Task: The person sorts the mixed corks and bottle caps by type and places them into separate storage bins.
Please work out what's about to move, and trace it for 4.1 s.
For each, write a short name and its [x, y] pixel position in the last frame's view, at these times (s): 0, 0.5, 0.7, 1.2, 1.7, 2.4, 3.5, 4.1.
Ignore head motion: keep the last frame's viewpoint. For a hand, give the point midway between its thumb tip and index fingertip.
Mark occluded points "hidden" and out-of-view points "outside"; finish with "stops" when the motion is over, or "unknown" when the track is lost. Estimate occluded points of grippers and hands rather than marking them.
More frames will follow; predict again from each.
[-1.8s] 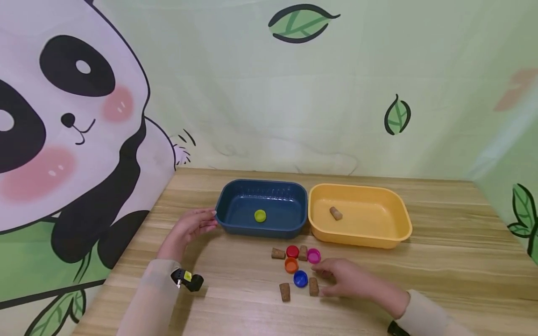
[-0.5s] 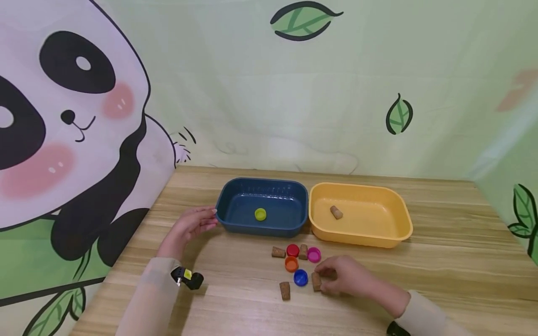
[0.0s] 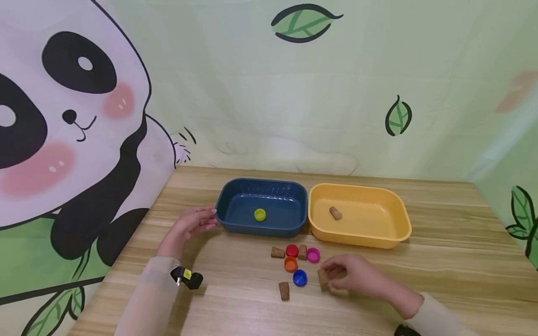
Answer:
brown cork: [323, 278] [340, 265] [348, 259] [364, 240] [370, 217] [373, 195] [357, 196] [351, 202]
right hand: [317, 270] [333, 259] [340, 252] [355, 236] [361, 213] [363, 193] [349, 193] [344, 200]

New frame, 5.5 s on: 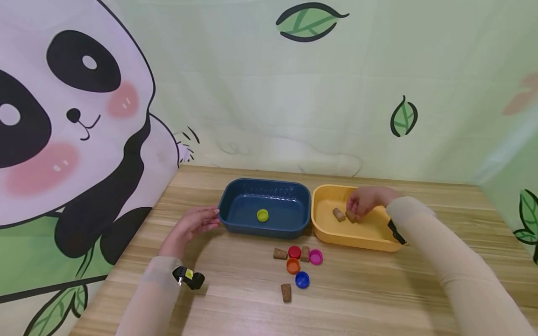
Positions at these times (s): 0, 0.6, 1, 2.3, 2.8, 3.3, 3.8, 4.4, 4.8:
brown cork: [351, 216] [351, 216] [351, 216] [361, 206] stops
right hand: [345, 212] [345, 213] [345, 211] [351, 183] [341, 195] [329, 221] [318, 241] [304, 265] [299, 266]

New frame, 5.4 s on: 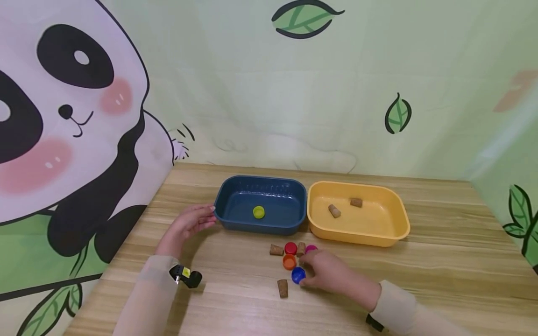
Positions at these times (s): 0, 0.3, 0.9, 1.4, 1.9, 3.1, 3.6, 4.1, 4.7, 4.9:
blue bottle cap: [298, 275] [298, 274] [300, 273] [308, 261] [318, 243] [310, 179] [301, 166] [284, 165] [266, 174] [264, 177]
right hand: [295, 266] [295, 267] [295, 266] [301, 255] [312, 238] [306, 180] [296, 167] [280, 166] [264, 173] [261, 175]

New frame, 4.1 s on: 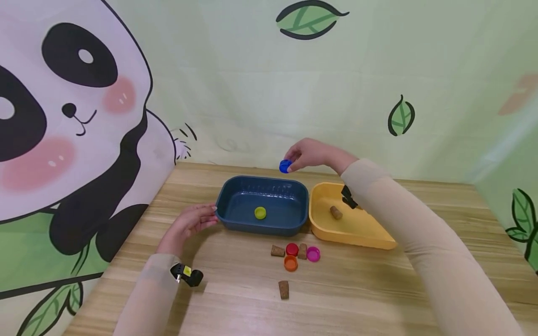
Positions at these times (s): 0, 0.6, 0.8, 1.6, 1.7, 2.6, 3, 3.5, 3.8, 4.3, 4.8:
blue bottle cap: [286, 166] [268, 174] [266, 178] [266, 188] [266, 190] [266, 201] [266, 202] [266, 207] stops
right hand: [282, 167] [266, 174] [263, 176] [263, 186] [264, 187] [264, 198] [264, 199] [265, 201] [264, 200] [268, 192] [271, 188]

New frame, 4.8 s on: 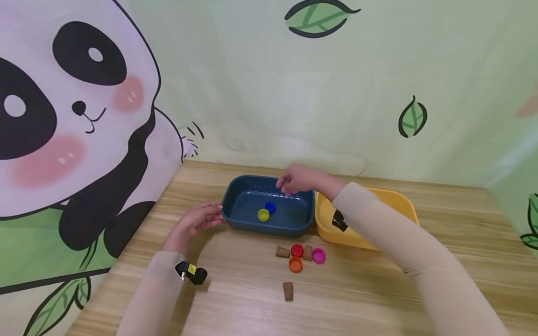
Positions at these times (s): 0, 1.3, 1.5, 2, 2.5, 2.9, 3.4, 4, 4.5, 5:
pink bottle cap: [319, 256] [319, 256] [319, 256] [319, 256] [319, 256] [319, 256] [319, 256] [319, 254] [323, 251] [324, 232]
right hand: [277, 188] [322, 212] [325, 217] [325, 235] [318, 246] [315, 246] [312, 249] [313, 251] [315, 248] [317, 229]

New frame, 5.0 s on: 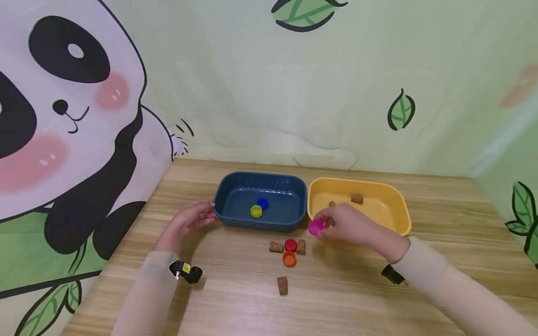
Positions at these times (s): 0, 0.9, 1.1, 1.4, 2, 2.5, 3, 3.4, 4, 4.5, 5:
pink bottle cap: [316, 227] [304, 180] [296, 172] [286, 164] [274, 165] [267, 174] [267, 183] [268, 189] [271, 194] [272, 198] [272, 202]
right hand: [309, 224] [299, 182] [292, 174] [284, 165] [271, 166] [266, 174] [266, 182] [268, 187] [272, 191] [273, 193] [273, 200]

